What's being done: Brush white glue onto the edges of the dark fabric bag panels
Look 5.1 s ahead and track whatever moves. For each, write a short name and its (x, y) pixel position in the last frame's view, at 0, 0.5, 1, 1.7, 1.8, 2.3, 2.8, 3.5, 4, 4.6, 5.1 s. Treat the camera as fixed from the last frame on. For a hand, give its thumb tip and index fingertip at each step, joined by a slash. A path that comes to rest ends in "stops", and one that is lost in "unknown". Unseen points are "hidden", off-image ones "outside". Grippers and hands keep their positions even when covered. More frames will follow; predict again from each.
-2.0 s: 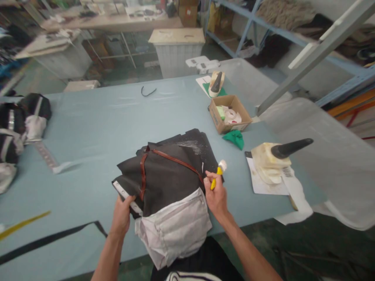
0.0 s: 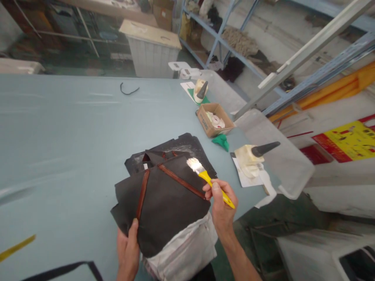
yellow-handled glue brush: (209, 180) (209, 169) (194, 167) (192, 164) (185, 166) (195, 162) (177, 171) (174, 167) (174, 172) (177, 169) (155, 185)
left hand: (136, 216)/(132, 210) (138, 215)/(127, 211) (136, 215)/(124, 213) (135, 217)/(124, 214) (135, 217)/(125, 214) (136, 217)/(129, 211) unknown
right hand: (215, 183)/(211, 184) (216, 169)/(210, 171) (199, 167)/(194, 168) (194, 163)/(191, 164) (189, 164)/(187, 166) (197, 158)/(195, 160) (179, 168)/(177, 172) (177, 166)/(176, 171) (179, 167)/(177, 173) (174, 169)/(172, 175) (159, 179)/(158, 183)

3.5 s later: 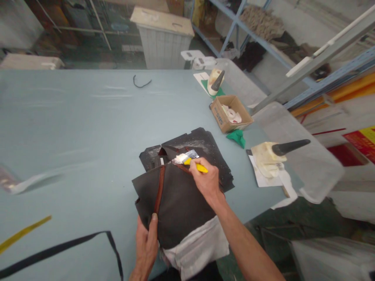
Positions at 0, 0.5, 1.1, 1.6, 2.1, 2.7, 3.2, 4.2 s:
yellow-handled glue brush: (191, 163) (191, 168) (195, 165) (171, 180) (166, 184) (162, 182) (169, 181) (164, 186)
left hand: (153, 212)/(148, 202) (153, 212)/(148, 201) (153, 211)/(148, 201) (154, 213)/(151, 203) (155, 215)/(151, 206) (157, 220)/(149, 213) (144, 195)/(148, 189) (145, 197)/(150, 192)
right hand: (195, 162)/(192, 167) (197, 163)/(194, 169) (191, 165)/(189, 171) (176, 174)/(175, 179) (166, 182)/(167, 186) (163, 179)/(164, 183) (167, 180)/(168, 183) (165, 185)/(165, 190)

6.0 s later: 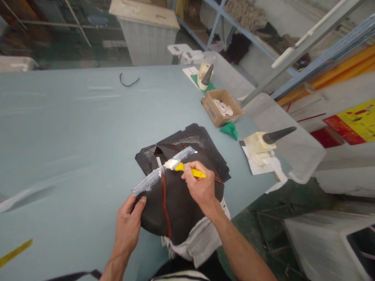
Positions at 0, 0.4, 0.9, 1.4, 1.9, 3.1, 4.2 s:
yellow-handled glue brush: (185, 169) (183, 178) (197, 160) (204, 156) (213, 151) (178, 202) (206, 167)
left hand: (147, 195)/(148, 190) (149, 200)/(148, 198) (148, 207)/(147, 206) (148, 206)/(148, 204) (149, 205)/(148, 203) (151, 208)/(154, 198) (148, 202)/(147, 193)
right hand: (186, 166)/(184, 174) (185, 171)/(184, 180) (202, 151)/(199, 158) (205, 151)/(203, 158) (213, 149)/(210, 155) (173, 199)/(176, 207) (208, 167)/(205, 167)

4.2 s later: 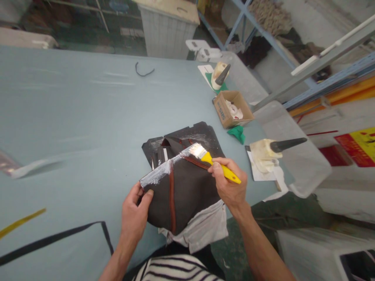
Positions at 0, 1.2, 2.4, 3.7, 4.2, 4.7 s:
yellow-handled glue brush: (213, 162) (277, 239) (366, 196) (200, 183) (181, 180) (174, 185)
dark fabric bag with brown trim and white lining: (184, 195) (208, 219) (248, 229) (192, 199) stops
left hand: (152, 188)/(150, 180) (211, 237)/(226, 214) (214, 215)/(210, 194) (153, 205)/(150, 195) (158, 196)/(147, 190) (156, 189)/(154, 186)
right hand: (215, 163)/(212, 163) (229, 262)/(250, 233) (326, 187)/(313, 174) (218, 183)/(203, 181) (197, 178)/(187, 178) (181, 198)/(173, 195)

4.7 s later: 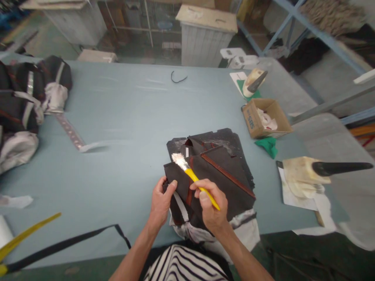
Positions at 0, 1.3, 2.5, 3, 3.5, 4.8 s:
yellow-handled glue brush: (195, 179) (191, 172) (193, 173) (189, 170) (193, 170) (181, 186)
right hand: (200, 192)/(193, 187) (203, 175)/(194, 175) (197, 182)/(190, 175) (189, 182)/(185, 175) (196, 176)/(191, 175) (190, 187)/(185, 189)

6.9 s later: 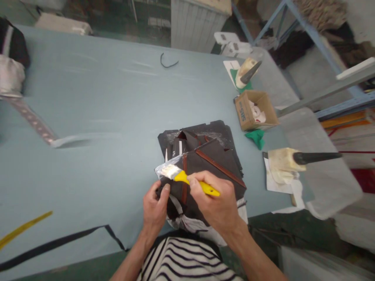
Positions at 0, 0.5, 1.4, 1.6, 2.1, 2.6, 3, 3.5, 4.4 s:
yellow-handled glue brush: (189, 180) (204, 167) (205, 163) (204, 165) (211, 161) (203, 169) (204, 166) (205, 164) (215, 161)
left hand: (169, 183)/(169, 181) (172, 184)/(169, 185) (176, 183)/(171, 180) (176, 180)/(170, 181) (173, 181)/(169, 181) (172, 181)/(167, 180) (172, 182)/(167, 180) stops
right hand: (197, 175)/(192, 182) (206, 168)/(201, 174) (206, 166)/(203, 162) (203, 167)/(202, 165) (212, 161)/(210, 162) (209, 166)/(205, 169) (210, 162)/(206, 166) (213, 161)/(210, 164) (219, 160)/(216, 165)

